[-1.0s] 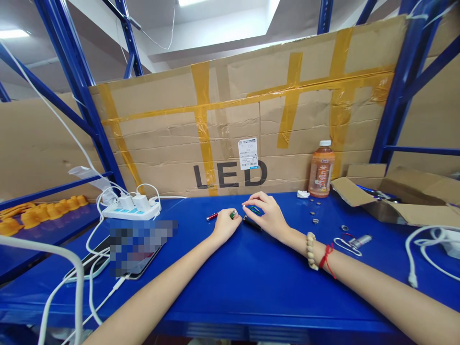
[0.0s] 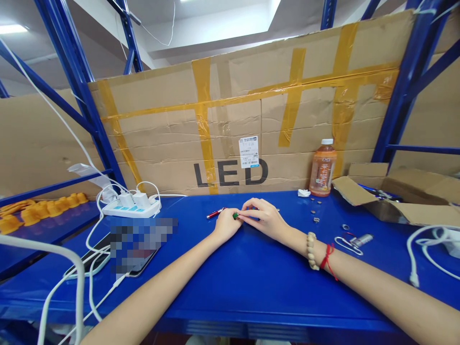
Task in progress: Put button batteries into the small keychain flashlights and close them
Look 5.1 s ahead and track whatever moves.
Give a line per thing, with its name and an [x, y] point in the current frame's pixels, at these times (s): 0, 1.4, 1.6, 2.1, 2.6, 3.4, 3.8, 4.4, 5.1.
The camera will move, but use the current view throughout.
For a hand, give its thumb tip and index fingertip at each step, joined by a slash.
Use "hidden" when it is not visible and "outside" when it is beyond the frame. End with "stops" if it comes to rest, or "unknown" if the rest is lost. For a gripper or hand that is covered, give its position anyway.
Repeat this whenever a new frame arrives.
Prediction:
left hand: [239, 219]/[241, 223] [244, 217]/[238, 223] [244, 218]/[238, 223] [244, 218]/[239, 223] [245, 217]/[238, 223] [245, 216]/[238, 222] [244, 217]/[238, 223] [249, 208]/[237, 219] [244, 206]/[246, 213]
right hand: [242, 216]/[238, 217] [247, 218]/[246, 218] [248, 216]/[248, 217] [251, 216]/[250, 215] [250, 214]/[252, 213] [251, 214]/[254, 213] [253, 212]/[252, 208] [253, 210]/[252, 207] [257, 198]/[251, 196]

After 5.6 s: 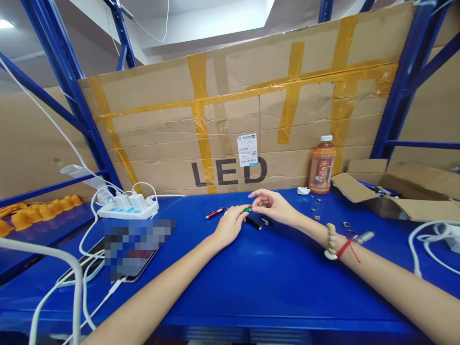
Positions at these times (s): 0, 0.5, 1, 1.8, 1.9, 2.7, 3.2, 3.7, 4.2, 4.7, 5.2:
green keychain flashlight: [247, 210] [248, 212] [247, 210] [246, 213] [246, 213] [241, 205] [233, 205] [231, 205] [247, 222] [232, 210] [231, 215]
left hand: [247, 212]/[253, 208] [250, 214]/[259, 212] [249, 211]/[256, 211] [248, 214]/[248, 218] [247, 214]/[247, 218] [245, 206]/[251, 203] [241, 201]/[243, 203] [238, 200]/[239, 203] [254, 220]/[246, 230] [236, 208]/[232, 220] [241, 209]/[231, 220]
right hand: [251, 209]/[249, 198] [253, 215]/[251, 205] [253, 212]/[254, 211] [250, 212]/[254, 215] [250, 212]/[253, 216] [254, 199]/[252, 208] [259, 210]/[260, 213] [272, 200]/[270, 200] [273, 192]/[268, 191] [225, 195]/[224, 197] [233, 199]/[229, 197]

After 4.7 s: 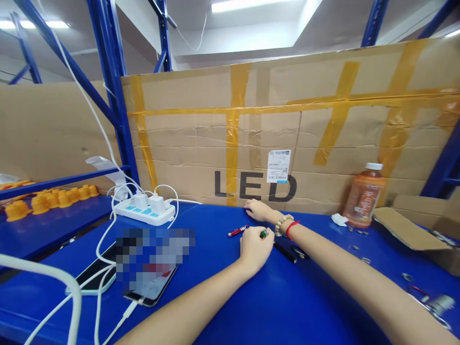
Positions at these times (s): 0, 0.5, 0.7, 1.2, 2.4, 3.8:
green keychain flashlight: [264, 233] [265, 240] [268, 239] [267, 239] [270, 240] [275, 244]
left hand: [268, 231]/[264, 245] [277, 234]/[266, 246] [277, 237]/[267, 246] [275, 242]/[271, 250] [280, 241]/[266, 244] [286, 250]/[276, 251]
right hand: [248, 210]/[245, 212] [257, 217]/[252, 214] [270, 218]/[265, 210] [279, 240]/[270, 233] [341, 220]/[332, 215] [286, 246]/[280, 245]

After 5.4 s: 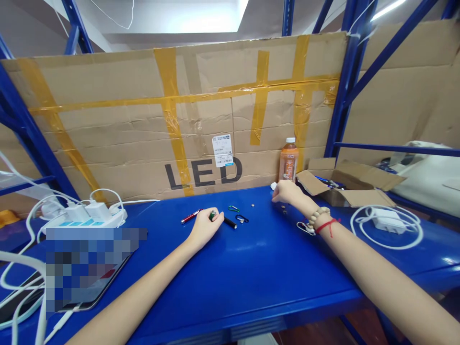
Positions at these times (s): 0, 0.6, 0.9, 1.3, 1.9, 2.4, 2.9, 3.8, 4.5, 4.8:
green keychain flashlight: [213, 216] [220, 220] [220, 220] [217, 214] [210, 209] [211, 210] [209, 210] [225, 210] [227, 215] [225, 210]
left hand: [223, 214]/[212, 220] [229, 224]/[228, 216] [229, 223]/[226, 218] [226, 217]/[221, 216] [216, 214]/[215, 212] [217, 213]/[215, 211] [217, 209]/[214, 212] [227, 212]/[233, 214] [226, 217]/[233, 213] [225, 212]/[232, 208]
right hand: [276, 199]/[274, 197] [221, 213]/[221, 210] [222, 211]/[221, 212] [237, 220]/[236, 216] [267, 183]/[257, 183] [289, 197]/[286, 196] unknown

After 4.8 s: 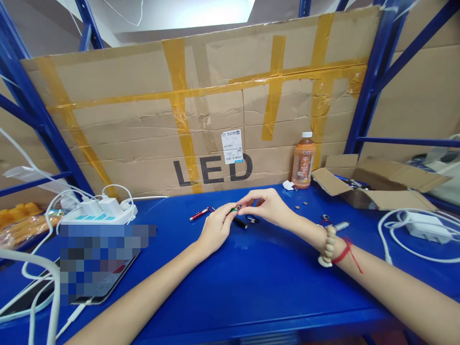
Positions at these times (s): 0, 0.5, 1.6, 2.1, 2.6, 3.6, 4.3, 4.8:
green keychain flashlight: [235, 209] [237, 216] [235, 210] [233, 207] [223, 203] [220, 207] stops
small flashlight end cap: [239, 207] [241, 214] [239, 209] [237, 205] [227, 200] [221, 200] [222, 201] [225, 204]
left hand: [235, 211]/[243, 207] [236, 218]/[241, 218] [235, 213]/[243, 206] [232, 209]/[240, 204] [227, 203]/[231, 202] [229, 209]/[226, 211] [229, 211]/[226, 211] [234, 208]/[228, 213]
right hand: [239, 213]/[238, 208] [242, 218]/[245, 217] [237, 209]/[238, 212] [238, 205]/[236, 210] [252, 209]/[249, 210] [257, 212]/[257, 214] [254, 212]/[253, 214] [239, 209]/[232, 206]

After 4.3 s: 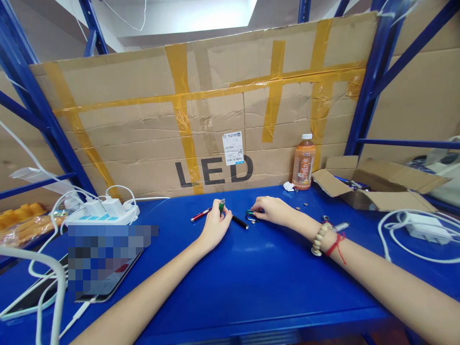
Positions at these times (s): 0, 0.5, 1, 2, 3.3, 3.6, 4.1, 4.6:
green keychain flashlight: [221, 208] [224, 210] [225, 213] [233, 213] [230, 212] [228, 210] hidden hidden
green carabiner clip: [250, 212] [236, 208] [238, 214] [235, 201] [235, 203] [235, 205] [234, 216] [228, 217]
left hand: [230, 211]/[227, 211] [235, 208]/[229, 213] [234, 210]/[228, 217] [240, 213]/[238, 218] [237, 210]/[239, 203] [233, 211]/[238, 204] [229, 212]/[230, 219] [221, 213]/[221, 215]
right hand: [255, 213]/[253, 215] [240, 209]/[233, 207] [239, 220]/[234, 217] [242, 203]/[233, 199] [241, 205]/[233, 197] [239, 208]/[230, 201] [241, 214]/[235, 212] [240, 224]/[236, 219]

